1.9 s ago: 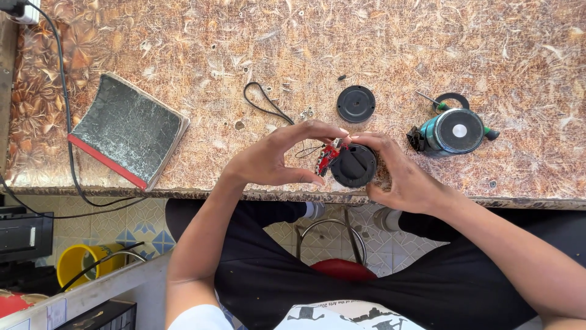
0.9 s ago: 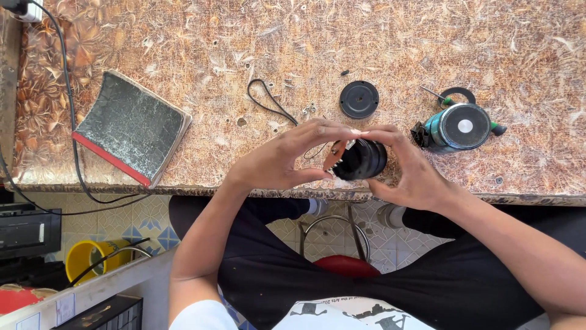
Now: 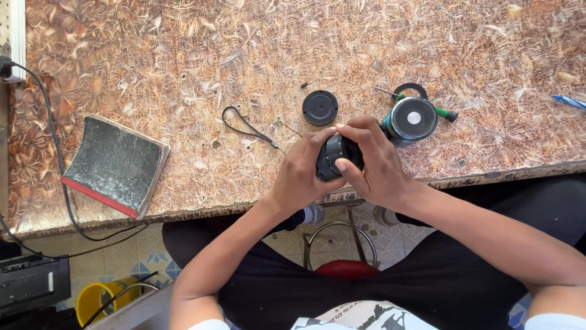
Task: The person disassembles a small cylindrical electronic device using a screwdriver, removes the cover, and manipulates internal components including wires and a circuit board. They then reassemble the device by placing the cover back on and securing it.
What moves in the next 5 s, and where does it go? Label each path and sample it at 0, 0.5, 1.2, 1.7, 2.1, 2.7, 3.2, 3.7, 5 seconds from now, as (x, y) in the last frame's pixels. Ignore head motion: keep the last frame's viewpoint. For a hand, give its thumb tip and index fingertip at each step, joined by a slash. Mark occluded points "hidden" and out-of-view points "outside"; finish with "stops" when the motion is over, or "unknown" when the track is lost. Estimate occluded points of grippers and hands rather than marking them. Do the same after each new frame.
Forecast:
black cylindrical speaker housing: (339, 158) (338, 162) (328, 157) (316, 151) (317, 149) (320, 152) (319, 156) (309, 163) (317, 158)
red circuit board with wires: hidden hidden hidden hidden hidden hidden (293, 156) (290, 166) (275, 159)
left hand: (348, 172)/(335, 131) (350, 181)/(340, 138) (350, 188)/(333, 123) (332, 179)/(317, 126) (332, 172)/(319, 131) (336, 181)/(322, 134) (329, 190)/(309, 123) (324, 194)/(308, 138) (265, 130)/(300, 110)
right hand: (341, 161)/(337, 128) (338, 163)/(336, 136) (340, 156)/(339, 126) (335, 168)/(334, 124) (338, 170)/(336, 118) (339, 172)/(338, 119) (343, 180)/(344, 124) (335, 186)/(330, 132) (333, 183)/(328, 128)

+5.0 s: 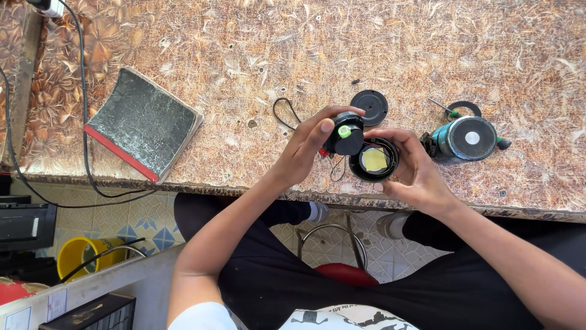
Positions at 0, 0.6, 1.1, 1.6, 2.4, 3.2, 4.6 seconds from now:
black cylindrical speaker housing: (374, 159) (364, 173) (363, 161) (384, 171) stops
round black speaker driver: (346, 131) (342, 137) (337, 133) (340, 129) (360, 137) (361, 139) (355, 139)
red circuit board with wires: (325, 151) (320, 150) (321, 151) (324, 152) (342, 148) (340, 143) (337, 146)
green battery with black pad: (345, 134) (343, 131) (340, 123) (341, 117) (369, 132) (370, 134) (364, 135)
black wrist strap: (287, 113) (287, 113) (287, 113) (289, 116) (296, 129) stops
left hand: (325, 119)/(361, 106) (322, 111)/(358, 111) (321, 110)/(346, 127) (328, 114)/(352, 114) (354, 149)/(374, 105) (363, 157)/(372, 104) (344, 133)/(369, 103)
right hand: (374, 188)/(377, 131) (365, 199)/(364, 148) (380, 184)/(363, 137) (379, 170)/(373, 148) (358, 158)/(376, 143) (372, 155)/(375, 154) (376, 153)/(374, 137)

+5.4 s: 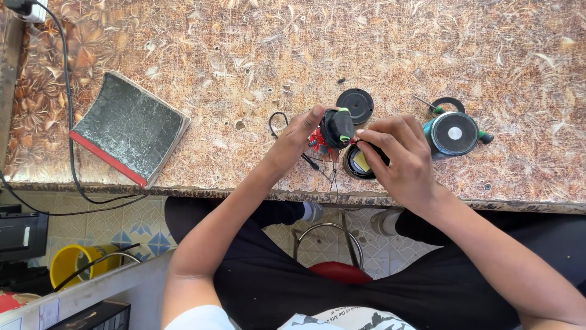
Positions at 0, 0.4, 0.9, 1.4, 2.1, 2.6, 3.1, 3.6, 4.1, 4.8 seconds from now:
round black speaker driver: (334, 128) (337, 131) (343, 135) (346, 138) (346, 140) (346, 138) (344, 140) (345, 142) (348, 141) (349, 147)
red circuit board with wires: (320, 142) (322, 145) (329, 154) (327, 156) (328, 157) (325, 147) (323, 148) (325, 149) (324, 148) (328, 155)
green battery with black pad: (343, 126) (346, 129) (350, 134) (353, 138) (353, 138) (352, 139) (352, 139) (352, 143) (354, 140) (357, 134)
left hand: (317, 106)/(348, 111) (318, 108)/(349, 120) (335, 125)/(343, 119) (347, 128)/(355, 132) (344, 130)/(354, 105) (358, 155)/(360, 101) (354, 150)/(360, 107) (356, 157)/(363, 114) (356, 155)/(363, 109) (363, 165)/(365, 111)
right hand: (362, 140)/(358, 134) (357, 140)/(355, 135) (362, 140)/(360, 140) (367, 139)/(364, 140) (368, 135)/(363, 134) (361, 140)/(357, 137) (358, 145)/(357, 144) (363, 144)/(362, 143) (379, 131)/(374, 130) (357, 154)/(369, 141)

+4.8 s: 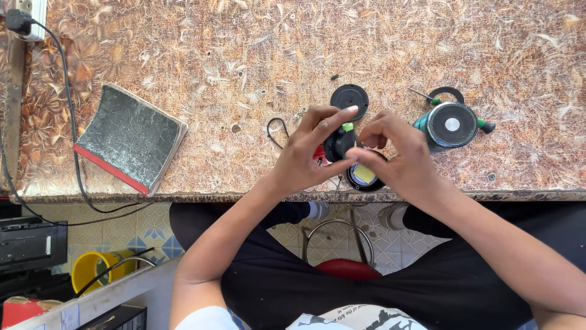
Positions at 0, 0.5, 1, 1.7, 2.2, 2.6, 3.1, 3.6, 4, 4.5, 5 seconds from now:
round black speaker driver: (341, 145) (342, 148) (340, 144) (346, 156) (344, 156) (345, 155) (345, 153) (344, 150) (336, 138) (333, 138) (337, 141)
green battery with black pad: (348, 131) (351, 137) (351, 133) (364, 151) (364, 160) (369, 165) (372, 169) (371, 174) (368, 166) (373, 161) (370, 174)
left hand: (356, 162)/(353, 108) (362, 158)/(355, 114) (362, 164)/(345, 106) (365, 172)/(362, 128) (361, 171)/(356, 128) (360, 173)/(354, 129) (361, 177)/(355, 128) (361, 181)/(353, 124) (354, 166)/(344, 110) (348, 154)/(348, 117) (353, 166)/(364, 150)
right hand: (350, 151)/(362, 138) (346, 157)/(356, 140) (354, 157)/(355, 127) (360, 156)/(364, 143) (353, 169)/(362, 152) (352, 168)/(358, 158) (352, 170)/(359, 166) (353, 176)/(361, 173) (362, 171)/(368, 171) (370, 165)/(376, 159) (373, 176)/(375, 184)

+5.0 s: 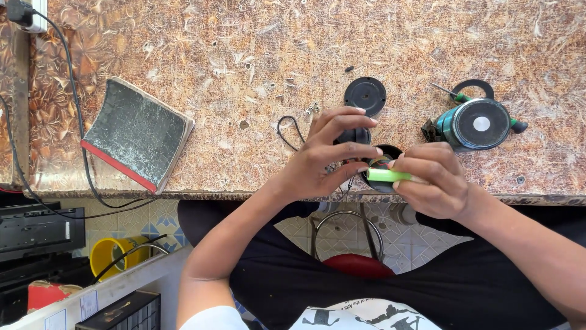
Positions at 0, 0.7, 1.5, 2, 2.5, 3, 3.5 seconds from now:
red circuit board with wires: hidden hidden (341, 157) (347, 163) (354, 161) hidden hidden
green battery with black pad: (387, 175) (378, 187) (374, 187) (373, 186) (372, 188) stops
left hand: (370, 168)/(383, 152) (372, 177)/(375, 170) (353, 155)/(353, 154) (343, 152)/(345, 151) (372, 198)/(364, 178) (371, 192)/(360, 180) (370, 200)/(362, 182)
right hand: (390, 177)/(393, 186) (385, 181)/(391, 198) (372, 192)/(381, 201) (371, 192)/(379, 201) (378, 200)/(383, 202) (412, 177)/(388, 184) (411, 177)/(385, 182)

